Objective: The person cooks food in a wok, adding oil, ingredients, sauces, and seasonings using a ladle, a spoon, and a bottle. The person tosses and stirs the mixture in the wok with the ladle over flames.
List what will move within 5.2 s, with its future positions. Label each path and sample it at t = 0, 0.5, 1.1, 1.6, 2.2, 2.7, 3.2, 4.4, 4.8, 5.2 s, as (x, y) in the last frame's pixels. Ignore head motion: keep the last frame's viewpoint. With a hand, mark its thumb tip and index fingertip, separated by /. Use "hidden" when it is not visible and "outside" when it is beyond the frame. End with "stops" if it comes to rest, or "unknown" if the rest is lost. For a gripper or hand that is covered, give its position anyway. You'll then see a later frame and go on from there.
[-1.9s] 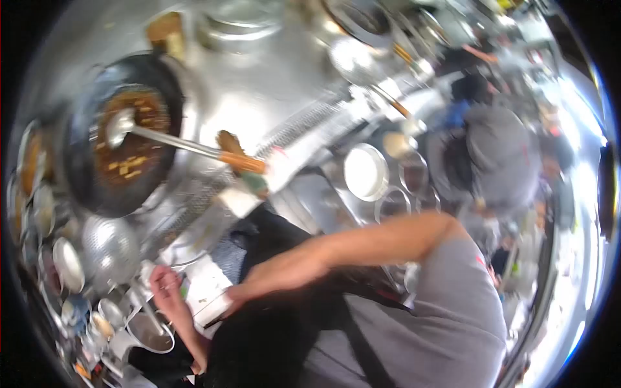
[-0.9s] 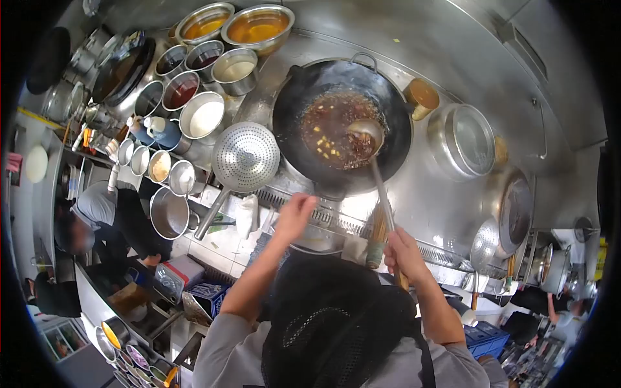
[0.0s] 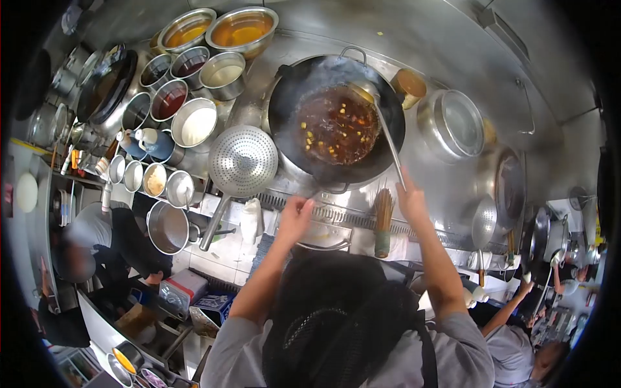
long steel ladle with wooden handle: (390, 144) (360, 176) (394, 144) (360, 174) (355, 162) (360, 168) (364, 156) (361, 168) (396, 199) (351, 160)
left hand: (311, 203)/(305, 203) (280, 213)/(278, 212) (282, 211)/(279, 211) (276, 211)/(274, 210) (273, 218)/(271, 214) (287, 232)/(283, 225) (275, 248)/(270, 238) (285, 240)/(284, 231) (290, 224)/(289, 215) (340, 211)/(339, 189)
right hand: (397, 188)/(402, 169) (381, 196)/(374, 195) (401, 197)/(410, 176) (379, 207)/(377, 194) (371, 197)/(372, 183) (369, 197)/(374, 181) (372, 195)/(376, 180) (374, 228)/(382, 205) (437, 251)/(430, 224) (371, 204)/(372, 181)

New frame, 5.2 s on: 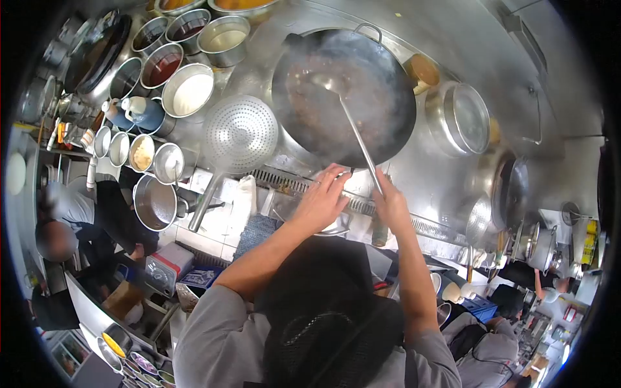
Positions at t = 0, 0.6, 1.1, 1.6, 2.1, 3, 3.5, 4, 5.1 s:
long steel ladle with wooden handle: (361, 144) (381, 140) (383, 140) (384, 141) (378, 151) (365, 171) (407, 154) (373, 172) (360, 159)
left hand: (346, 199)/(348, 175) (349, 199)/(346, 169) (348, 202)/(347, 171) (348, 204)/(345, 172) (347, 205)/(343, 171) (342, 207)/(340, 172) (344, 205)/(340, 173) (346, 208)/(344, 175) (328, 207)/(325, 175)
right hand: (376, 192)/(381, 169) (391, 177)/(392, 160) (388, 182)/(392, 166) (382, 185)/(391, 166) (383, 197)/(391, 177) (375, 215)/(377, 196) (409, 229)/(423, 203) (390, 205)/(386, 190) (365, 193)/(372, 177)

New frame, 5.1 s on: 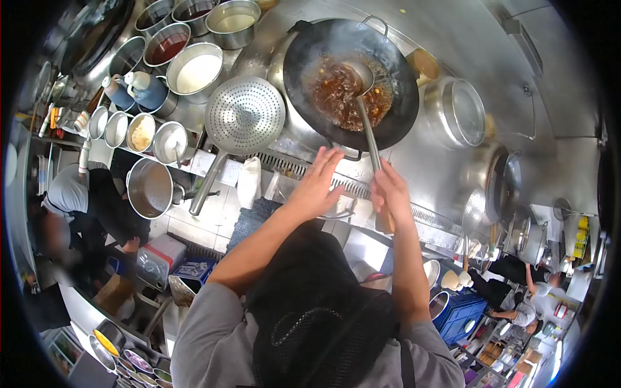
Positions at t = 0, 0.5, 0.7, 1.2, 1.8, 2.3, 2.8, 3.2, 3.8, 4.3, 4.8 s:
long steel ladle with wooden handle: (371, 141) (381, 138) (399, 147) (374, 122) (305, 101) (404, 136) (393, 136) (393, 125) (397, 136) (398, 112) (399, 155)
left hand: (340, 186)/(339, 153) (229, 104)/(222, 86) (200, 71)/(197, 61) (203, 78)/(200, 71) (247, 34)/(245, 29) (199, 82)/(199, 72) (206, 80)/(208, 71) (223, 95)/(220, 92) (233, 145)/(230, 141) (248, 160)/(241, 155) (247, 169)/(243, 163)
right hand: (377, 173)/(381, 160) (388, 206)/(396, 180) (407, 214)/(416, 188) (375, 189)/(384, 166) (328, 158)/(326, 137) (397, 186)/(407, 166) (387, 181)/(401, 160) (391, 167)/(401, 149) (395, 181)/(404, 162) (397, 150)/(404, 131) (431, 202)/(426, 185)

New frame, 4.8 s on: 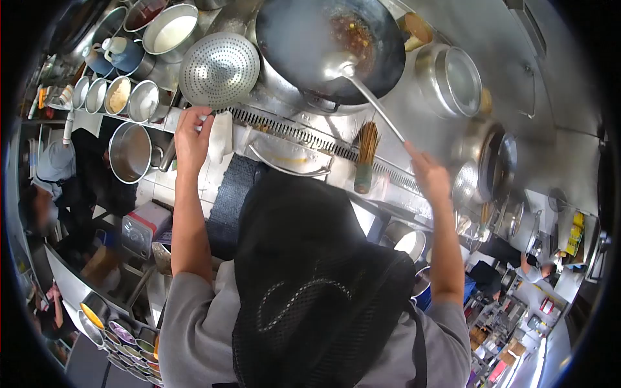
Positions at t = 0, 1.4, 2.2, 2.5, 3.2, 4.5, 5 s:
long steel ladle with wooden handle: (378, 109) (366, 73) (361, 103) (385, 76) (377, 88) (432, 97) (408, 110)
folded white cloth: (221, 136) (221, 136) (221, 136) (221, 136) (221, 136) (225, 133) (234, 117)
left hand: (210, 119)/(207, 113) (299, 108)/(295, 111) (319, 101)/(313, 112) (319, 102)/(311, 113) (319, 103)/(310, 115) (235, 139)/(215, 115) (221, 104)/(239, 97)
right hand: (415, 163)/(408, 143) (378, 116)/(379, 102) (371, 148)/(375, 130) (381, 121)/(391, 101) (383, 152)/(392, 128) (417, 156)/(432, 140) (398, 175)/(413, 155)

